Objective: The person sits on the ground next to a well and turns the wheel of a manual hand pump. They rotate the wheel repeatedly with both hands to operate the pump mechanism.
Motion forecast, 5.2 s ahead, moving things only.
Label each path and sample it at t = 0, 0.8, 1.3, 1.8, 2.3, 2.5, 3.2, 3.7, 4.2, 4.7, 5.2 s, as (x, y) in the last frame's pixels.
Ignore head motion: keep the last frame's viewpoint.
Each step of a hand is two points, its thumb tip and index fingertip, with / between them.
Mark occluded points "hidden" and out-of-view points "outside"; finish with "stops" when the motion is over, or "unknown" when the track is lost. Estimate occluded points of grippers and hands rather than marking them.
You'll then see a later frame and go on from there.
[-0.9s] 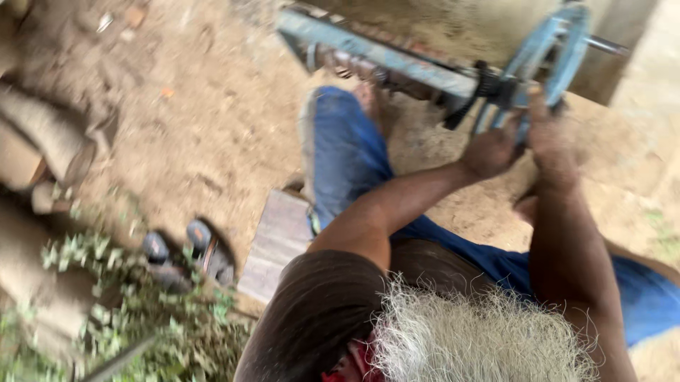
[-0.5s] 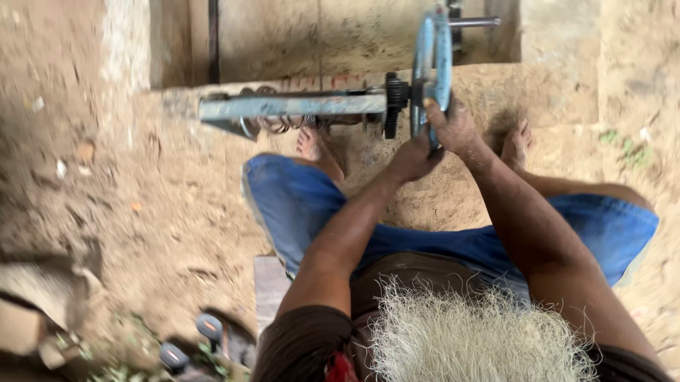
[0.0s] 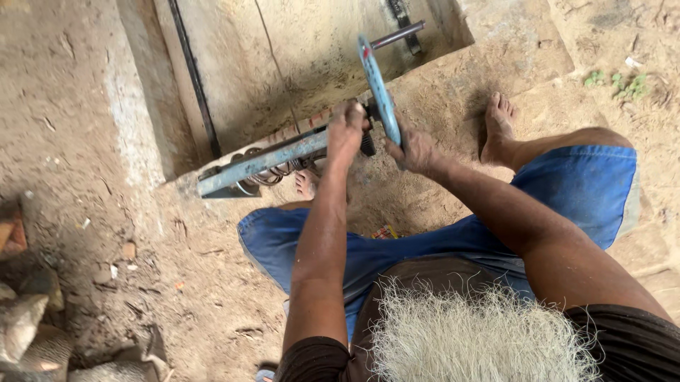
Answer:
blue metal hand wheel with crank handle: (379, 93) (377, 93) (377, 91) (377, 94) (377, 93) (373, 89) (372, 88) (374, 93) (371, 83) (373, 78) (371, 86)
left hand: (359, 108)/(357, 105) (390, 103)/(368, 93) (402, 158)/(398, 155) (371, 89)/(367, 88) (391, 105)/(380, 101) (397, 126)/(374, 109) (349, 108)/(352, 103) (374, 75)/(368, 78) (391, 128)/(381, 124) (385, 145)/(387, 140) (355, 82)/(349, 75)
right hand: (387, 141)/(396, 109) (404, 121)/(401, 124) (372, 103)/(370, 94) (389, 165)/(397, 155) (407, 72)/(406, 78) (372, 73)/(379, 68) (373, 142)/(381, 142) (381, 164)/(395, 160) (405, 102)/(404, 102) (377, 131)/(384, 132) (379, 150)/(387, 143)

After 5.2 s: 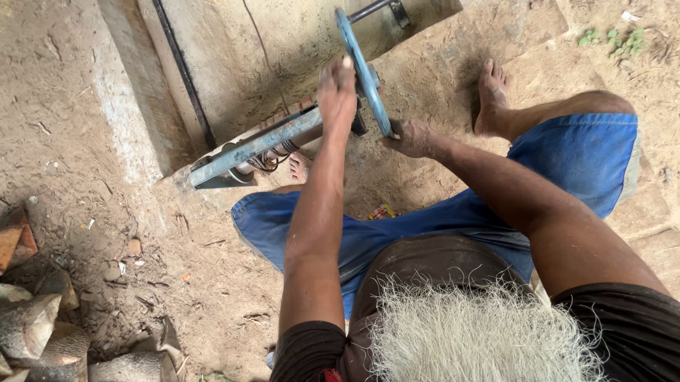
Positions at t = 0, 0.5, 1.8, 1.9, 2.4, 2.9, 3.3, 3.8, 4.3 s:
blue metal hand wheel with crank handle: (364, 74) (367, 78) (371, 80) (373, 84) (363, 94) (363, 87) (364, 82) (369, 79) (360, 83)
left hand: (345, 73)/(339, 65) (377, 85)/(368, 85) (360, 28)/(343, 43) (364, 31)/(351, 47) (376, 84)/(349, 77) (400, 132)/(381, 126) (332, 83)/(337, 87) (346, 26)/(334, 40) (360, 56)/(350, 67)
right hand: (378, 142)/(387, 133) (406, 125)/(399, 126) (387, 146)/(397, 138) (388, 148)/(398, 141) (411, 141)/(405, 138) (343, 58)/(364, 45) (364, 93)/(371, 85) (381, 137)/(384, 115) (400, 131)/(392, 122)

